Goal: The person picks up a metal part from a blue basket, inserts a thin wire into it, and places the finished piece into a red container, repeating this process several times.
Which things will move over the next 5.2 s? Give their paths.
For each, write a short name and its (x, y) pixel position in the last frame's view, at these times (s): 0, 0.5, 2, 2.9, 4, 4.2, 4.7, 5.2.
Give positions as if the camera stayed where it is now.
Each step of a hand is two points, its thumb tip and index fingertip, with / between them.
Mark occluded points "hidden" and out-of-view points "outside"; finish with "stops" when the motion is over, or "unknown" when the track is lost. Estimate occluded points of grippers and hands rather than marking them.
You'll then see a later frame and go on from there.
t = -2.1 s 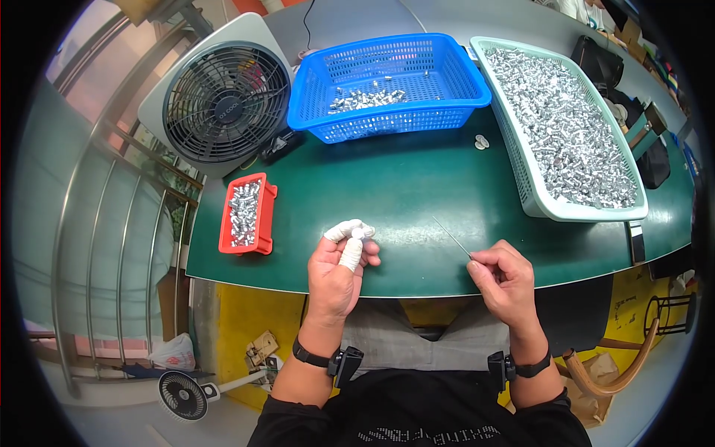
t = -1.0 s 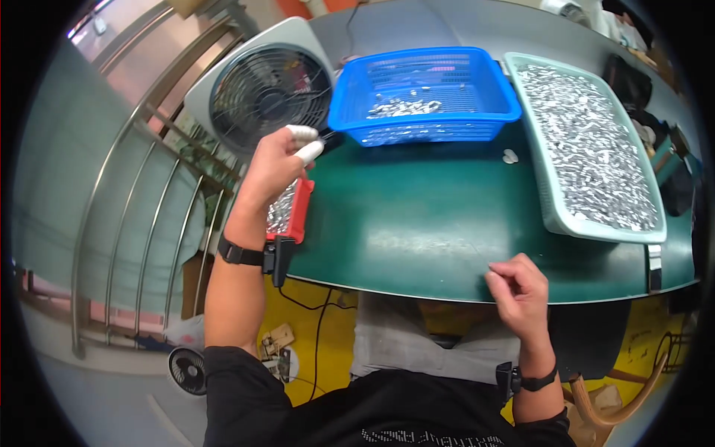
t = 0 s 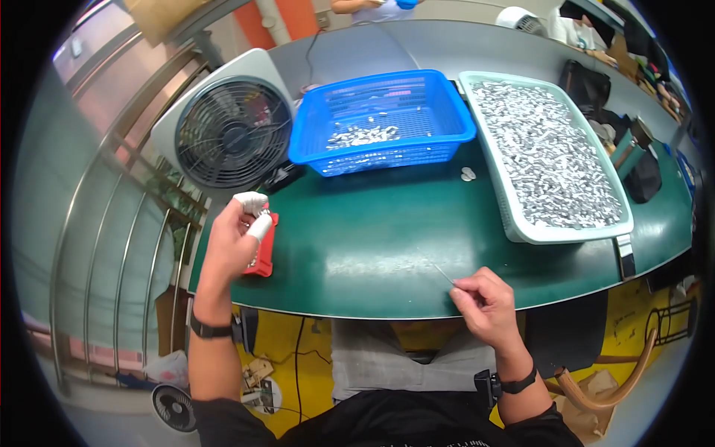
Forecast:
thin metal wire tool: (441, 273) (433, 257) (414, 272) (414, 272) (411, 275) (411, 275) (413, 275) (429, 280)
small silver metal part: (265, 211) (380, 245) (401, 259) (407, 261) (388, 255) (389, 256) (391, 256) (414, 265)
left hand: (266, 218)/(266, 208) (372, 253)/(377, 239) (397, 266)/(400, 257) (399, 264)/(405, 261) (374, 250)/(391, 258) (374, 250)/(392, 258) (377, 251)/(395, 260) (409, 260)/(415, 265)
right hand: (458, 293)/(460, 288) (450, 282)/(450, 276) (433, 296)/(432, 291) (426, 288)/(428, 282) unknown

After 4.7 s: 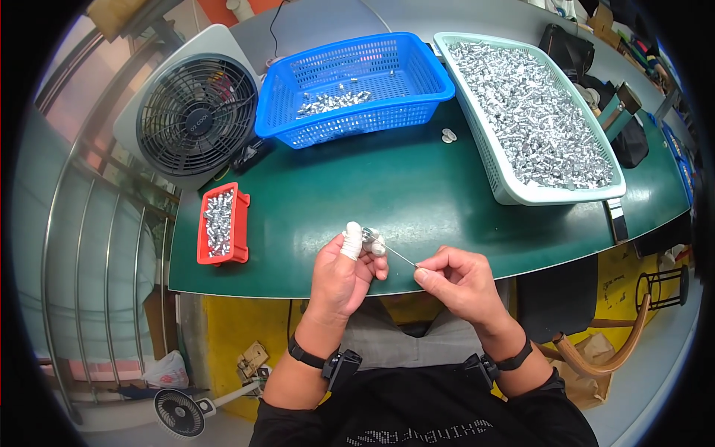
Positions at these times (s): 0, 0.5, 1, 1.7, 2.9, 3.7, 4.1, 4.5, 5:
thin metal wire tool: (397, 255) (417, 259) (438, 256) (428, 257) (393, 262) (418, 260) (417, 263) (411, 265) (413, 268)
small silver metal part: (369, 235) (397, 243) (427, 252) hidden (360, 239) (390, 244) (389, 246) stops
left hand: (352, 230)/(374, 238) (390, 238)/(398, 242) (416, 234)/(418, 238) (409, 237)/(411, 248) (346, 239)/(360, 231) (381, 244)/(384, 236) (380, 247)/(382, 237) stops
right hand: (420, 275)/(418, 272) (435, 269)/(434, 266) (450, 273)/(452, 266) (448, 267)/(451, 262) (415, 282)/(417, 280) (442, 279)/(439, 279) (440, 280)/(438, 279) (434, 283)/(432, 280) (434, 286)/(430, 285)

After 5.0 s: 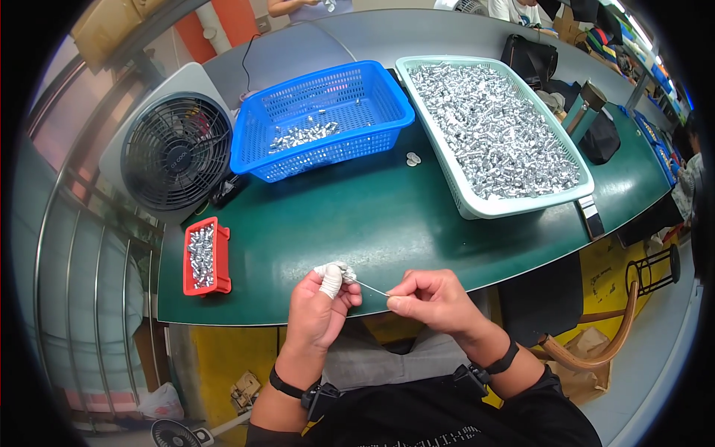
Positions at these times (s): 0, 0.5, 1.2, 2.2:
thin metal wire tool: (372, 288) (366, 289) (382, 274) (380, 242)
small silver metal part: (349, 274) (343, 282) (307, 263) (324, 262)
left hand: (339, 273)/(342, 267) (333, 274)/(338, 276) (302, 266)/(301, 260) (319, 268)/(318, 257)
right hand: (393, 303)/(390, 302) (390, 303)/(389, 301) (395, 289)/(395, 287) (403, 268)/(403, 265)

